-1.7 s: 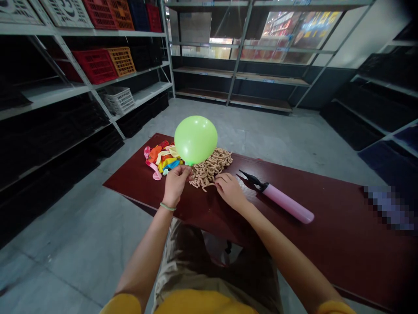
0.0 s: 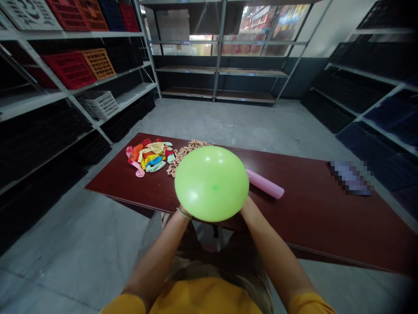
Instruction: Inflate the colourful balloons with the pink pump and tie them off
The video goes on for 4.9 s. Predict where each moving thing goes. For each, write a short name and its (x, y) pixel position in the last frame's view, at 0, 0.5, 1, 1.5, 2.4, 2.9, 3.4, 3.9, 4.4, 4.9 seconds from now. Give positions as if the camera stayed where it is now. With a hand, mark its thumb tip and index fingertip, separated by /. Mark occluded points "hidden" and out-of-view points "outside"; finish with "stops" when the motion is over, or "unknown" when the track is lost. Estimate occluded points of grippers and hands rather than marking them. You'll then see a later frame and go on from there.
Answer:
green balloon: (212, 183) (210, 147) (230, 154) (225, 156) (208, 155) (213, 167) (222, 174) (235, 183) (233, 182) (217, 168)
short tan string: (210, 177) (206, 174) (208, 170) (208, 171) (215, 162) (212, 167) (214, 175) (211, 176) (209, 176) (213, 184)
left hand: (198, 174)/(207, 176) (200, 170)/(201, 173) (211, 179)/(213, 182) (206, 175)/(208, 178) (201, 174)/(211, 164) (210, 176)/(212, 180) (217, 181)/(215, 189) (218, 181)/(216, 194) (210, 178)/(212, 186) (209, 180)/(208, 182)

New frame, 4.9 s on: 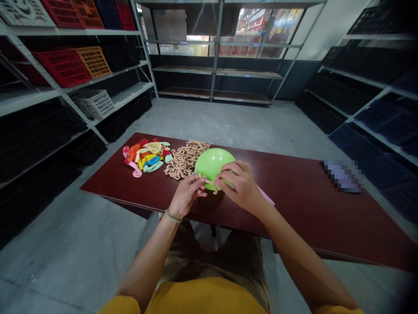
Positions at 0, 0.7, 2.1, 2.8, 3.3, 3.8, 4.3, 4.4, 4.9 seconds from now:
green balloon: (215, 167) (223, 175) (219, 177) (215, 146) (234, 119) (230, 132) hidden hidden hidden
pale yellow balloon: (154, 147) (154, 147) (154, 147) (154, 147) (154, 147) (154, 147) (154, 147) (153, 147) (166, 150)
short tan string: (211, 183) (206, 180) (207, 179) (202, 176) (223, 150) hidden hidden hidden hidden
left hand: (207, 179)/(206, 181) (206, 179)/(202, 184) (200, 173)/(198, 177) (199, 172)/(198, 176) (193, 165)/(192, 159) (155, 162)/(158, 160) (149, 159)/(150, 158) (149, 159)/(150, 157) (158, 156)/(155, 148)
right hand: (217, 181)/(217, 182) (211, 180)/(211, 181) (219, 181)/(218, 184) (241, 161)/(249, 145) (230, 132)/(257, 117) (212, 130)/(224, 117) (156, 145)/(153, 141) (154, 144)/(152, 143) (164, 140)/(162, 141)

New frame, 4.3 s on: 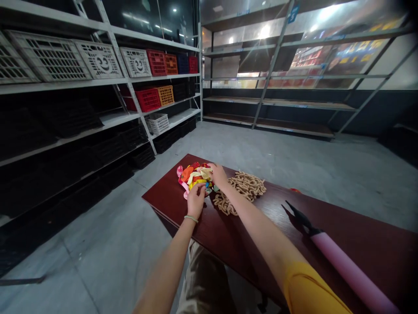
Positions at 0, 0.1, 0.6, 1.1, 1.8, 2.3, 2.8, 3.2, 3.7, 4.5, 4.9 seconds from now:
pale yellow balloon: (206, 173) (206, 173) (228, 184) (302, 225) (261, 209) (246, 205) (246, 208) (221, 191) (240, 187) (227, 182) (240, 186)
pink hand pump: (336, 258) (336, 258) (336, 258) (336, 258) (380, 282) (346, 297) (316, 276) (314, 287) (310, 275) (320, 289) (312, 280)
left hand: (205, 187)/(205, 185) (205, 186)/(205, 184) (219, 189)/(215, 179) (310, 252)/(306, 251) (261, 208)/(262, 201) (253, 205)/(254, 200) (252, 206)/(255, 212) (230, 187)/(233, 194) (249, 199)/(251, 205) (241, 196)/(241, 201) (252, 202)/(255, 208)
right hand: (210, 172)/(207, 167) (208, 171)/(205, 169) (229, 174)/(225, 174) (295, 203)/(287, 200) (335, 274)/(334, 243) (315, 293)/(310, 256) (291, 274)/(285, 242) (301, 295)/(300, 262) (294, 282)/(295, 254) (307, 296)/(303, 264) (298, 291)/(299, 259)

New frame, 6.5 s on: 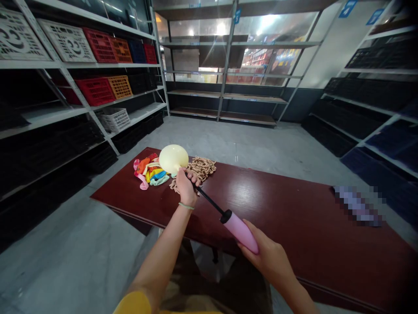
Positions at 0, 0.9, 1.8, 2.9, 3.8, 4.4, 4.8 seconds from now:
pale yellow balloon: (174, 159) (170, 159) (167, 152) hidden (162, 159) (190, 159) (180, 159)
pink hand pump: (236, 227) (238, 230) (238, 231) (235, 230) (238, 235) (224, 221) (238, 231)
right hand: (245, 242)/(244, 221) (247, 246)/(247, 225) (247, 249)/(247, 227) (243, 246)/(243, 226) (247, 254)/(245, 231) (231, 239)/(231, 220) (245, 248)/(244, 228)

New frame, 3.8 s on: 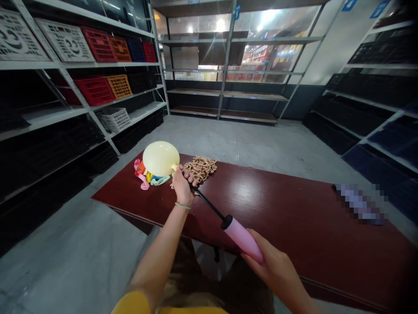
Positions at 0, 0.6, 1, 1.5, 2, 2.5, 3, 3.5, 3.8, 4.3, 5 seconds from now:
pale yellow balloon: (161, 159) (190, 159) (180, 159) (189, 163) (175, 159) (186, 161) (177, 157) (188, 157) (171, 155) (194, 159) (184, 159)
pink hand pump: (238, 234) (225, 221) (239, 230) (221, 217) (237, 233) (223, 221) (231, 228) (226, 226) (235, 233) (221, 218) (221, 218)
left hand: (182, 164)/(183, 168) (193, 172)/(197, 178) (183, 165)/(186, 171) (192, 174)/(195, 180) (183, 168)/(185, 172) (192, 175)/(195, 180) (187, 169)/(188, 174) (191, 169)/(193, 174) (182, 161)/(184, 166) (197, 173)/(201, 179) (196, 175)/(199, 180)
right hand: (248, 253)/(246, 230) (231, 238)/(231, 219) (246, 247)/(245, 227) (228, 233)/(228, 217) (244, 250)/(243, 230) (230, 239)/(230, 220) (236, 244)/(237, 226) (233, 245)/(233, 225) (241, 249)/(241, 229) (227, 235)/(227, 219) (226, 233)/(227, 213)

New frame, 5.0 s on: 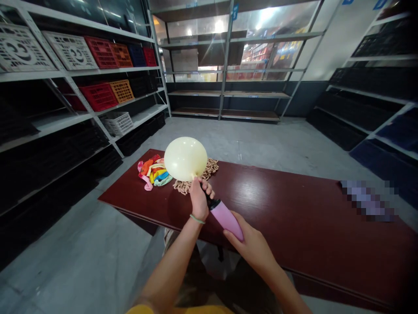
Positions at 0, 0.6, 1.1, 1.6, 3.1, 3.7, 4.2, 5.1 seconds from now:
pale yellow balloon: (185, 159) (199, 155) (192, 148) (218, 163) (220, 176) (219, 176) (220, 206) (212, 214)
pink hand pump: (224, 216) (230, 220) (246, 228) (279, 207) (277, 203) stops
left hand: (198, 174)/(201, 180) (206, 172)/(211, 179) (198, 163)/(200, 169) (211, 183)/(212, 189) (211, 197)/(209, 205) (202, 196)/(200, 205) (208, 183)/(207, 172) (191, 193)/(190, 194)
right hand: (229, 231)/(230, 211) (235, 236)/(236, 210) (255, 243)/(255, 217) (289, 220)/(287, 204) (216, 197)/(205, 192) (207, 197)/(199, 196) (212, 181)/(209, 187) (207, 164)/(202, 165)

